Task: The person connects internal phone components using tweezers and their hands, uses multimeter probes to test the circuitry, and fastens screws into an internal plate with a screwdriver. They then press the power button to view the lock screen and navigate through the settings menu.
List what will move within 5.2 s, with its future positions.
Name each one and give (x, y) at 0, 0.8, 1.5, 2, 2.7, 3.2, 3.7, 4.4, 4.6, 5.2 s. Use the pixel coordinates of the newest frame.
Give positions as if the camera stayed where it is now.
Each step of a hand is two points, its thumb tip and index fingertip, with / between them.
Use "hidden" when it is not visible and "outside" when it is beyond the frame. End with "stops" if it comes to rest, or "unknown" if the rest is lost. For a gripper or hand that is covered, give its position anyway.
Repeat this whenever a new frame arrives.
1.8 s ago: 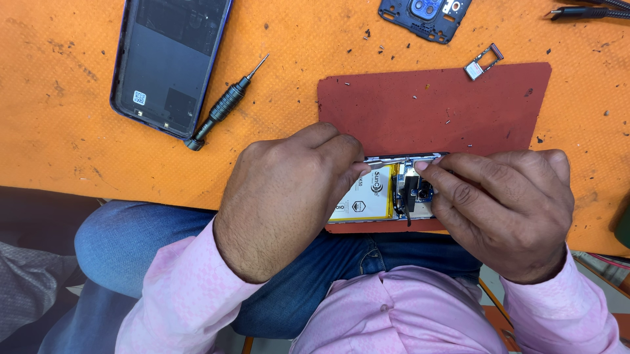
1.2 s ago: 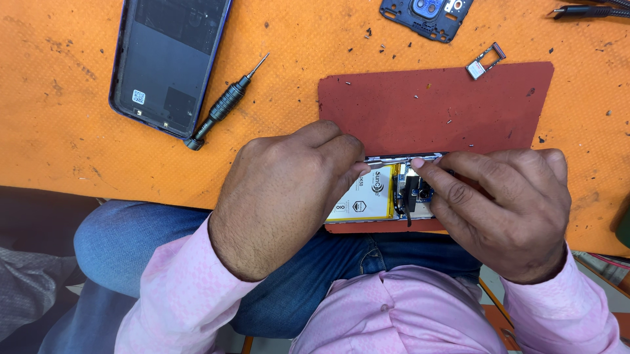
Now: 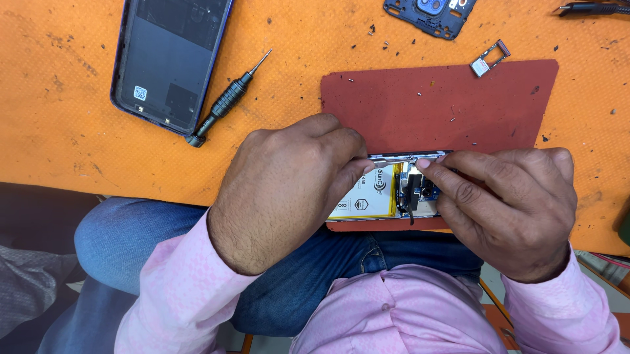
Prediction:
metal tweezers: (380, 162) (379, 162) (378, 161) (379, 161) (377, 161) (377, 162) (372, 160) (332, 135) (317, 138) (326, 121)
left hand: (367, 167)/(352, 161) (365, 164)/(351, 159) (366, 161)/(354, 155) (367, 160)/(354, 154) (366, 161)/(354, 154) (365, 162)/(352, 155) (355, 162)/(346, 154) (324, 152)/(325, 122) (302, 161)/(298, 136) (389, 141)/(375, 124)
right hand: (437, 184)/(430, 164) (438, 185)/(435, 165) (436, 184)/(433, 163) (439, 185)/(434, 164) (435, 184)/(433, 164) (437, 187)/(432, 164) (436, 188)/(427, 165) (427, 218)/(462, 155) (427, 224)/(461, 153) (411, 219)/(436, 185)

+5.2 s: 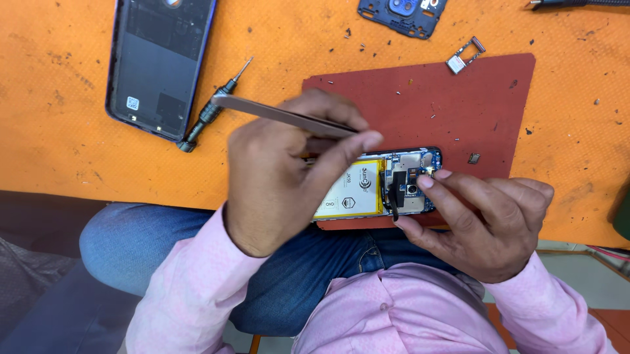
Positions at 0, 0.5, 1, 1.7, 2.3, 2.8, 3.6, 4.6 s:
metal tweezers: (310, 124) (359, 124) (362, 115) (363, 117) (363, 121) (348, 113) (266, 171) (269, 137)
left hand: (370, 140)/(356, 124) (406, 151)/(387, 135) (408, 148)/(388, 134) (409, 148)/(389, 138) (408, 149)/(388, 136) (403, 146)/(383, 132) (265, 126)/(269, 109) (367, 225)/(374, 217)
right hand: (405, 216)/(425, 182) (404, 217)/(425, 185) (404, 217)/(427, 184) (403, 218)/(424, 185) (404, 218)/(423, 185) (378, 221)/(401, 170) (433, 222)/(455, 192) (420, 195)/(429, 180)

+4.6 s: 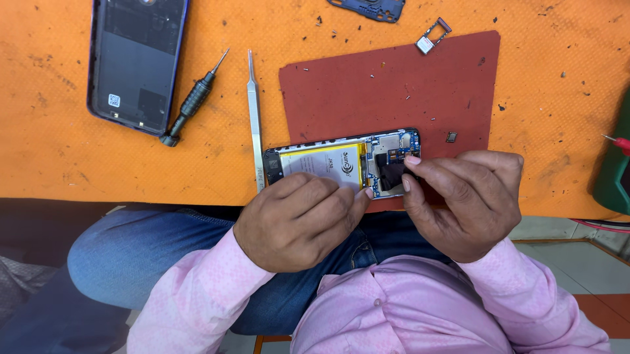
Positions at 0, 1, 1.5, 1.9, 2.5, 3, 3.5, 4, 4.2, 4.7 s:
opened smartphone: (344, 169) (343, 168) (342, 167) (342, 169) (343, 169) (342, 172) (342, 171) (374, 133) (386, 132) (385, 152)
left hand: (355, 207)/(361, 197) (357, 216)/(366, 189) (351, 216)/(365, 190) (361, 224)/(366, 191) (359, 218)/(368, 193) (335, 216)/(324, 146) (323, 209)/(332, 128) (353, 186)/(331, 98) (366, 198)/(328, 108) (368, 197)/(342, 146)
right hand: (407, 177)/(414, 160) (404, 176)/(410, 165) (406, 182)/(410, 168) (406, 180)/(412, 169) (407, 183)/(414, 168) (409, 177)/(416, 163) (414, 186)/(423, 171) (457, 207)/(479, 187) (481, 168)/(438, 127) (426, 158)/(411, 141)

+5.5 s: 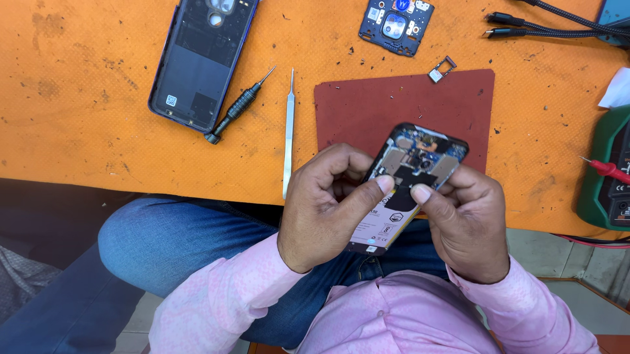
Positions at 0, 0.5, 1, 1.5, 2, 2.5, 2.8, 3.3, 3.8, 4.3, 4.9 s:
opened smartphone: (402, 188) (414, 200) (402, 252) (391, 247) (386, 181) (363, 162) (363, 158) (362, 157) (365, 153) (370, 156) (370, 148)
left hand: (385, 185)/(374, 182) (373, 227)/(344, 170) (374, 264)/(382, 250) (360, 254)/(370, 233) (369, 199)/(380, 173) (359, 169)/(369, 157) (354, 161)/(364, 156) (360, 161)/(360, 163) (361, 157)/(360, 161) (368, 160)/(370, 159) (364, 156)/(366, 156)
right hand: (420, 191)/(412, 171) (436, 205)/(411, 174) (416, 243)/(382, 216) (413, 283)/(366, 225) (422, 233)/(360, 209) (438, 175)/(412, 173) (407, 171)/(400, 164) (406, 166)/(403, 165) (409, 160)/(409, 161) stops

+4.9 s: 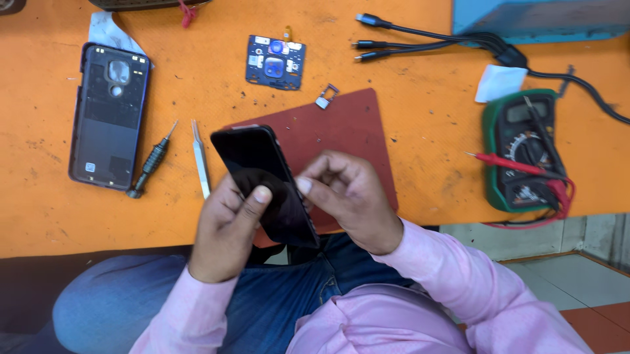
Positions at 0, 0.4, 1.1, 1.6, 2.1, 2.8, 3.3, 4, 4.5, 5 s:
opened smartphone: (268, 183) (271, 184) (265, 194) (263, 196) (263, 198) (225, 191) (268, 220) (268, 204) stops
small rectangular earpiece speaker: (347, 174) (347, 174) (347, 174) (347, 174) (347, 174) (347, 174) (347, 174) (349, 178) (347, 157) (346, 154)
left hand: (264, 192)/(272, 189) (266, 187)/(276, 179) (257, 199)/(269, 188) (251, 202)/(266, 186) (251, 206)/(267, 186) (226, 217)/(227, 192) (272, 234)/(276, 218) (271, 239)/(277, 204) (271, 247)/(277, 202) (257, 249)/(273, 210)
right hand: (305, 186)/(304, 188) (309, 188)/(312, 191) (307, 191)/(307, 194) (307, 189)/(306, 192) (307, 192)/(306, 191) (343, 192)/(324, 191) (442, 178)/(433, 188) (354, 186)/(357, 171) (350, 162)/(354, 150) (365, 158)/(362, 141)

